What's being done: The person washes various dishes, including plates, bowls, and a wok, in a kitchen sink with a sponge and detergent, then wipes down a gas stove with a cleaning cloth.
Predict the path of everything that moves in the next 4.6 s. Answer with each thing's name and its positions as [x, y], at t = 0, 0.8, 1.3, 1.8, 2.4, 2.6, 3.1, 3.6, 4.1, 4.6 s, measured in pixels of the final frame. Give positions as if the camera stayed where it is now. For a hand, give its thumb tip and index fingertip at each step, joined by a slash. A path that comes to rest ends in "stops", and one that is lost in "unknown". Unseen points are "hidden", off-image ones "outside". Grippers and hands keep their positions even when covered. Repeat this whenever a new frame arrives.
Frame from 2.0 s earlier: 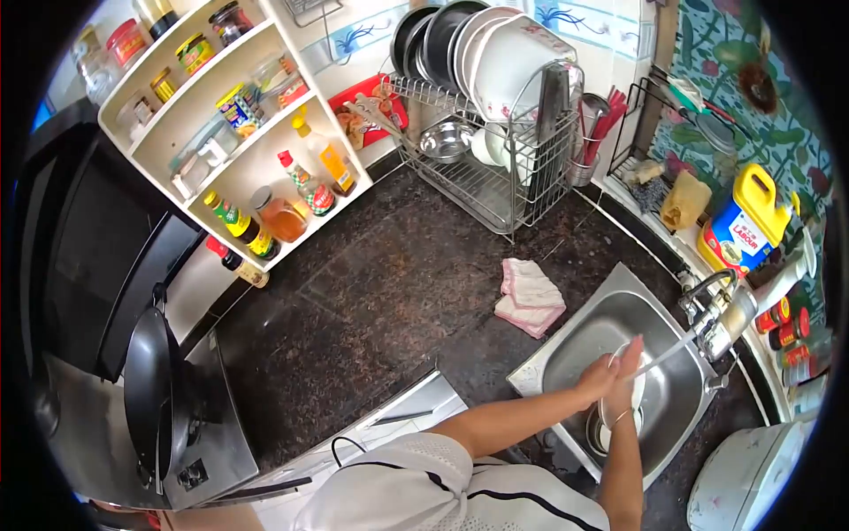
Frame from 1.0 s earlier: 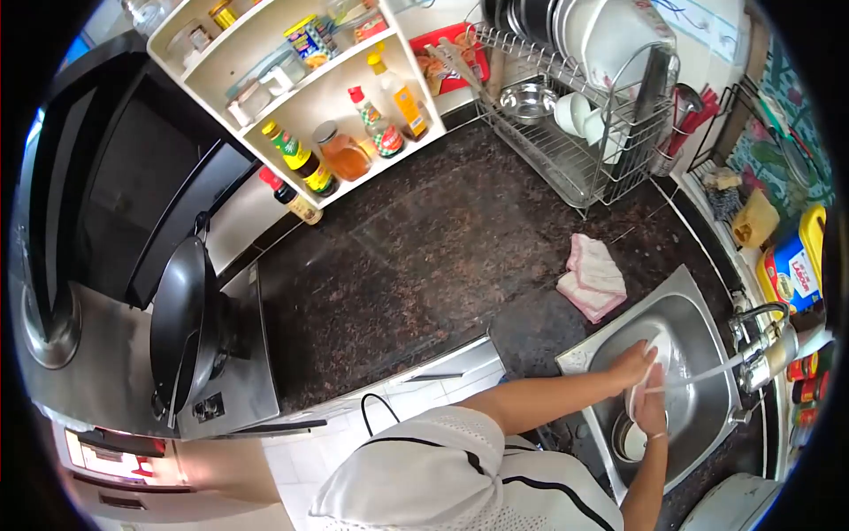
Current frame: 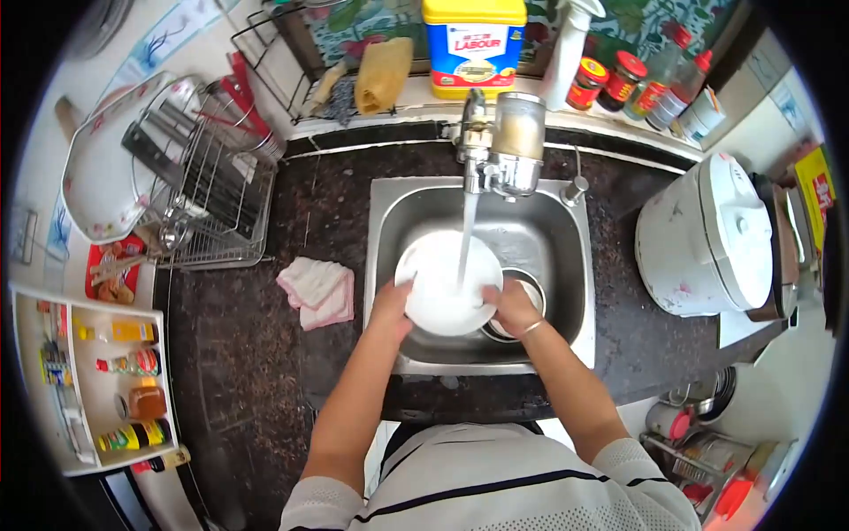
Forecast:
white ceramic plate: [448, 283] [498, 276] [479, 253] [500, 249] [305, 193] hidden hidden hidden hidden [59, 195]
left hand: [415, 284]/[416, 275] [467, 267]/[466, 257] [454, 269]/[458, 245] [462, 245]/[470, 229] [214, 174]/[205, 166] unknown
right hand: [485, 288]/[480, 282] [541, 275]/[532, 260] [514, 256]/[502, 239] [512, 246]/[509, 229] [504, 282]/[501, 272] [517, 286]/[516, 276] [514, 295]/[515, 284] [518, 297]/[520, 284] [523, 297]/[526, 283] [514, 294]/[516, 279]

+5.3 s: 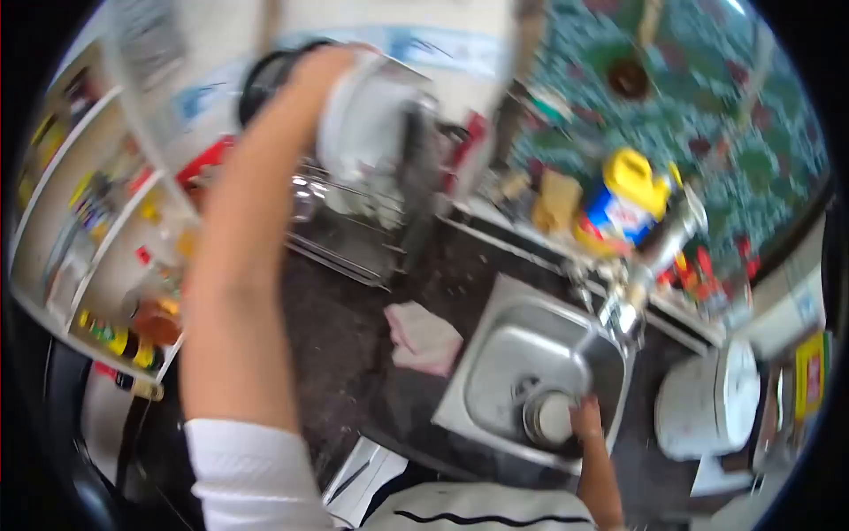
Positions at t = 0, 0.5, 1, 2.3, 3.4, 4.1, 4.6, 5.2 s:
small bowl with orange pattern: [556, 417] [547, 417] [511, 405] [545, 380] [551, 377] [536, 383] [531, 382] [538, 400]
left hand: [372, 64]/[369, 60] [465, 325]/[464, 301] [500, 391]/[508, 380] [533, 372]/[546, 358] [548, 368]/[545, 357] [529, 396]/[531, 369] [526, 387]/[527, 364] [567, 388]/[572, 390]
right hand: [572, 411]/[578, 400] [560, 398]/[568, 399] [530, 394]/[533, 389] [554, 398]/[547, 387] [577, 374]/[577, 364] [541, 389]/[542, 382] [544, 367]/[543, 368] [553, 407]/[549, 394]

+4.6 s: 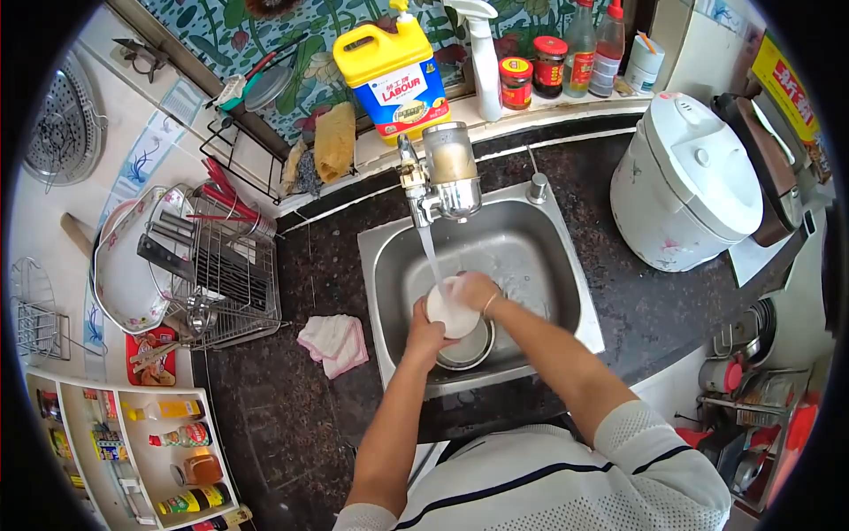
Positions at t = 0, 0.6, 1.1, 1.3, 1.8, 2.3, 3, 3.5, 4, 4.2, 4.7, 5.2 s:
small bowl with orange pattern: [452, 307] [471, 320] [471, 303] [479, 292] [446, 318] [208, 343] [238, 305] [250, 311] stops
small white bowl: [466, 345] [466, 345] [466, 345] [465, 343] [464, 337] [463, 331] [461, 336] [467, 324] [476, 313] [479, 308] [450, 305] [472, 293]
left hand: [441, 322]/[430, 297] [482, 294]/[493, 290] [452, 326]/[444, 294] [461, 320]/[448, 285] [427, 363]/[435, 339] [218, 363]/[192, 346] [249, 320]/[234, 296] [389, 356]/[372, 337] [468, 282]/[471, 270] [459, 306]/[467, 287] [434, 322]/[428, 289] [455, 282]/[451, 273]
right hand: [452, 286]/[457, 284] [491, 317]/[482, 304] [489, 312]/[481, 295] [477, 304]/[470, 293] [453, 317]/[442, 312] [472, 312]/[468, 300] [469, 317]/[461, 308] [489, 313]/[481, 301] [501, 299]/[492, 285] [507, 303]/[501, 287] [447, 289]/[445, 281] [484, 288]/[487, 271]

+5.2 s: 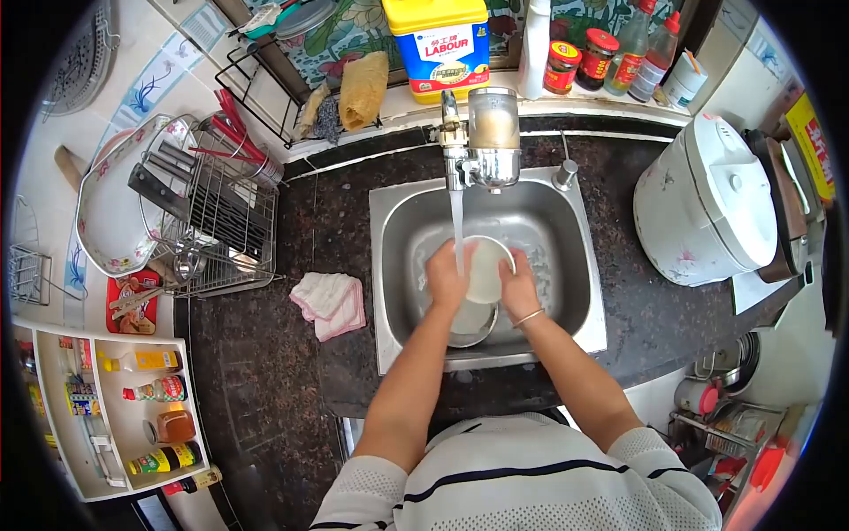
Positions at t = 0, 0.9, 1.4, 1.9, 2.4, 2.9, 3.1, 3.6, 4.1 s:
small white bowl: [484, 269] [464, 278] [465, 285] [485, 284] [388, 308] [202, 266] [221, 259] [228, 257] [228, 257]
small bowl with orange pattern: [467, 319] [467, 319] [467, 319] [464, 317] [460, 315] [470, 311] [472, 312] [477, 305] [471, 272]
left hand: [470, 256]/[467, 245] [454, 305]/[451, 281] [454, 297]/[453, 284] [480, 316]/[485, 277] [379, 333]/[359, 293] [200, 273]/[179, 262] [221, 258]/[200, 246] [215, 279]/[200, 272] [471, 280]/[464, 272]
right hand: [499, 266]/[503, 249] [486, 265]/[477, 275] [490, 278]/[485, 285] [471, 279]/[460, 273] [441, 321]/[429, 302] [458, 286]/[464, 282] [472, 293]/[476, 290] [492, 300]/[484, 291] [499, 271]/[492, 246]

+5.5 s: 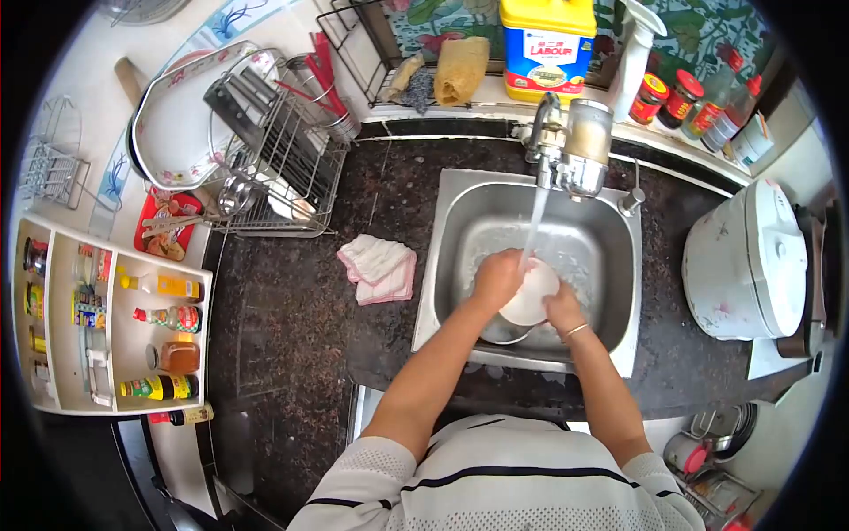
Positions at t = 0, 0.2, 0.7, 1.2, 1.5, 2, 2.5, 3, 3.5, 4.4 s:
small bowl with orange pattern: [528, 291] [528, 298] [532, 283] [537, 283] [521, 287] [255, 246] [266, 195] [266, 198] stops
deep stainless steel bowl: [501, 317] [501, 317] [501, 317] [501, 317] [501, 317] [509, 306] [512, 306] [507, 307] [529, 293] [551, 240]
left hand: [529, 271]/[528, 254] [516, 282]/[514, 273] [512, 303]/[516, 282] [517, 303]/[538, 270] [497, 319]/[520, 284] [256, 269]/[229, 246] [272, 211]/[254, 187] [272, 211]/[251, 185] [429, 292]/[420, 267] [511, 255]/[535, 212]
right hand: [546, 297]/[544, 276] [545, 310]/[537, 296] [553, 298]/[545, 285] [532, 268]/[518, 261] [519, 267]/[503, 263] [531, 298]/[534, 279] [535, 299]/[538, 288] [543, 302]/[541, 301] [552, 299]/[554, 298] [579, 252]/[573, 226]

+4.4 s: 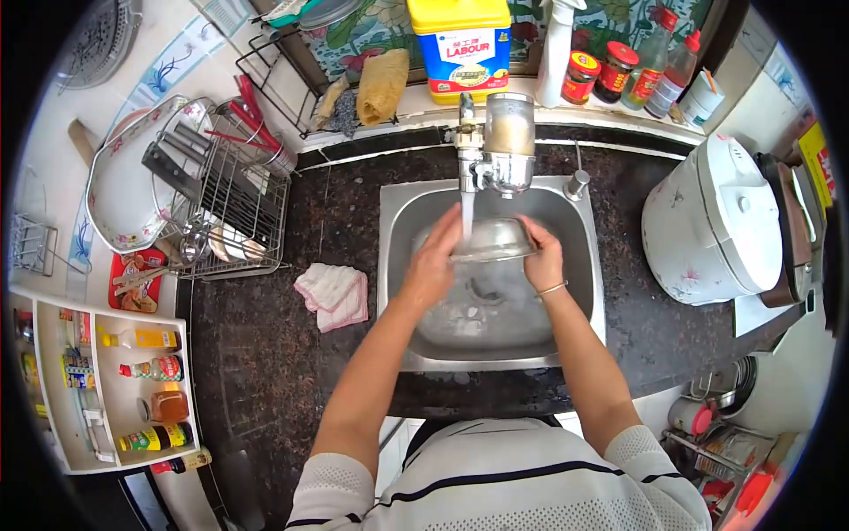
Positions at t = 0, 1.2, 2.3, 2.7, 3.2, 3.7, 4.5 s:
deep stainless steel bowl: [492, 240] [470, 315] [489, 312] [493, 307] [497, 300] [478, 305] [458, 323]
shallow stainless steel dish: [192, 244] [190, 250] [187, 254] [190, 247] [193, 249] [195, 251] [310, 320]
left hand: [453, 262]/[468, 216] [192, 248]/[190, 253] [210, 215]/[200, 216] [219, 213]/[207, 212] [193, 226]/[181, 228] [185, 269]/[178, 270] [294, 356]/[285, 346]
right hand: [525, 247]/[515, 222] [495, 310]/[494, 288] [514, 313]/[511, 297] [516, 316]/[514, 296] [522, 312]/[520, 296] [506, 309]/[508, 290] [481, 305]/[475, 283]

